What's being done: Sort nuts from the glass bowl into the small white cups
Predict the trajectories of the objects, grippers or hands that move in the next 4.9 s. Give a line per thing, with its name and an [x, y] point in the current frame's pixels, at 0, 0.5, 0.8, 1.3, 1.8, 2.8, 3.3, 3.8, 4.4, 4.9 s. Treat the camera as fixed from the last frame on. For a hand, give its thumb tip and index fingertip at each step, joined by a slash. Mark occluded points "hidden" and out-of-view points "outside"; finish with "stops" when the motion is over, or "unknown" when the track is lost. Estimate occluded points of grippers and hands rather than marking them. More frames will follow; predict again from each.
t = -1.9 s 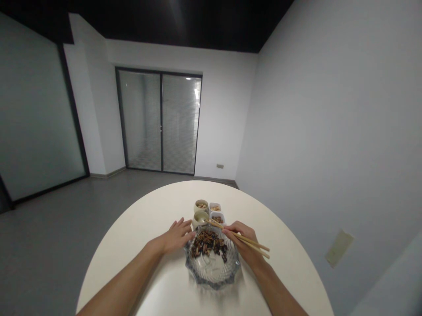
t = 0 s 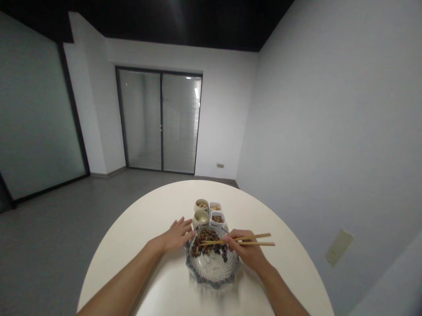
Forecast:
pair of wooden chopsticks: [235, 241] [240, 237] [241, 235] [238, 236] [240, 236] [242, 235] [238, 233] [237, 232] [242, 232] [241, 238]
right hand: [224, 236]/[225, 247] [229, 230]/[229, 242] [230, 228]/[231, 240] [230, 230]/[230, 241] [230, 230]/[231, 241] [231, 228]/[231, 238] [229, 225]/[225, 231] [228, 225]/[224, 229] [233, 225]/[231, 236] [231, 229]/[233, 243]

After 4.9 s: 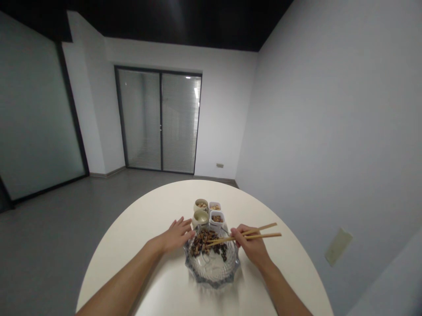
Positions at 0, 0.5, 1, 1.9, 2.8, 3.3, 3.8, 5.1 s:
pair of wooden chopsticks: [241, 237] [237, 241] [238, 240] [246, 232] [244, 228] [244, 228] [249, 226] [254, 227]
right hand: [231, 228]/[233, 242] [225, 236]/[228, 247] [226, 234]/[230, 246] [234, 225]/[235, 237] [238, 218]/[237, 228] [240, 217]/[237, 227] [245, 215]/[241, 224] [248, 215]/[243, 224]

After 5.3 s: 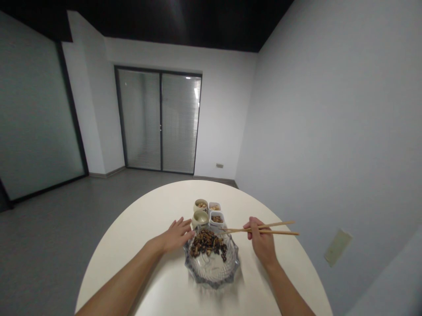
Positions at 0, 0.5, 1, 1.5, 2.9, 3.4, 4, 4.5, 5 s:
pair of wooden chopsticks: [257, 230] [250, 239] [246, 239] [241, 238] stops
right hand: [250, 217]/[243, 230] [238, 229]/[242, 248] [234, 230]/[239, 247] [230, 231]/[236, 246] [230, 232]/[231, 241] [230, 233]/[232, 242] [230, 231]/[233, 243] [234, 229]/[233, 239] [241, 224]/[236, 237]

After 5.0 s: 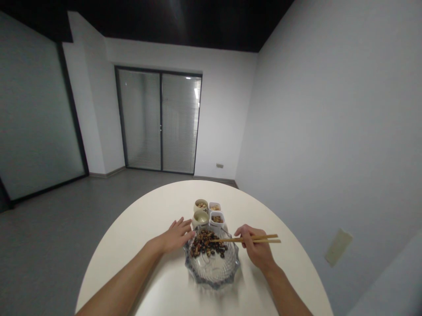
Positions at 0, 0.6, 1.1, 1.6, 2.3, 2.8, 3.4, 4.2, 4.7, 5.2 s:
pair of wooden chopsticks: [243, 240] [247, 236] [238, 233] [236, 232] [247, 241] [241, 240] [244, 239] [243, 236] [243, 238] [242, 240]
right hand: [241, 227]/[235, 239] [245, 225]/[236, 236] [235, 227]/[228, 233] [232, 227]/[226, 234] [248, 227]/[240, 242] [240, 230]/[232, 242] [245, 228]/[235, 241] [242, 226]/[234, 237] [243, 228]/[234, 239] [240, 228]/[232, 240]

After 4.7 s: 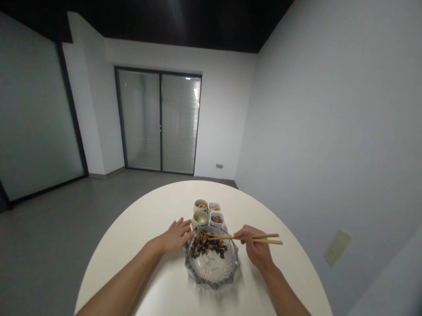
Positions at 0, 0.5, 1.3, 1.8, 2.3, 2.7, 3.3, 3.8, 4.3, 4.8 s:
pair of wooden chopsticks: [243, 238] [241, 239] [241, 238] [243, 237] [247, 236] [245, 234] [245, 235] [246, 234] [239, 233] [236, 232]
right hand: [242, 228]/[233, 239] [239, 228]/[232, 240] [240, 228]/[232, 240] [244, 226]/[234, 237] [248, 224]/[237, 233] [246, 223]/[236, 232] [245, 224]/[236, 233] [244, 225]/[233, 231] [236, 227]/[228, 233] [233, 227]/[226, 232]

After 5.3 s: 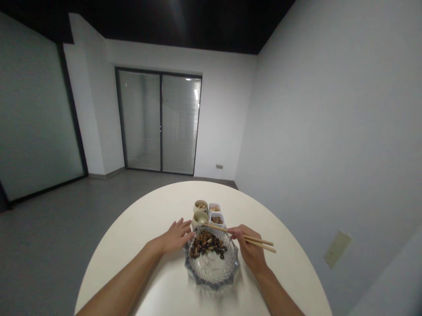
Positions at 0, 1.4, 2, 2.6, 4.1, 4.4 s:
pair of wooden chopsticks: [237, 234] [234, 243] [233, 243] [237, 238] [242, 230] [241, 230]
right hand: [235, 228]/[227, 233] [231, 235]/[225, 245] [231, 234]/[226, 245] [235, 229]/[230, 241] [244, 218]/[237, 228] [246, 216]/[238, 227]

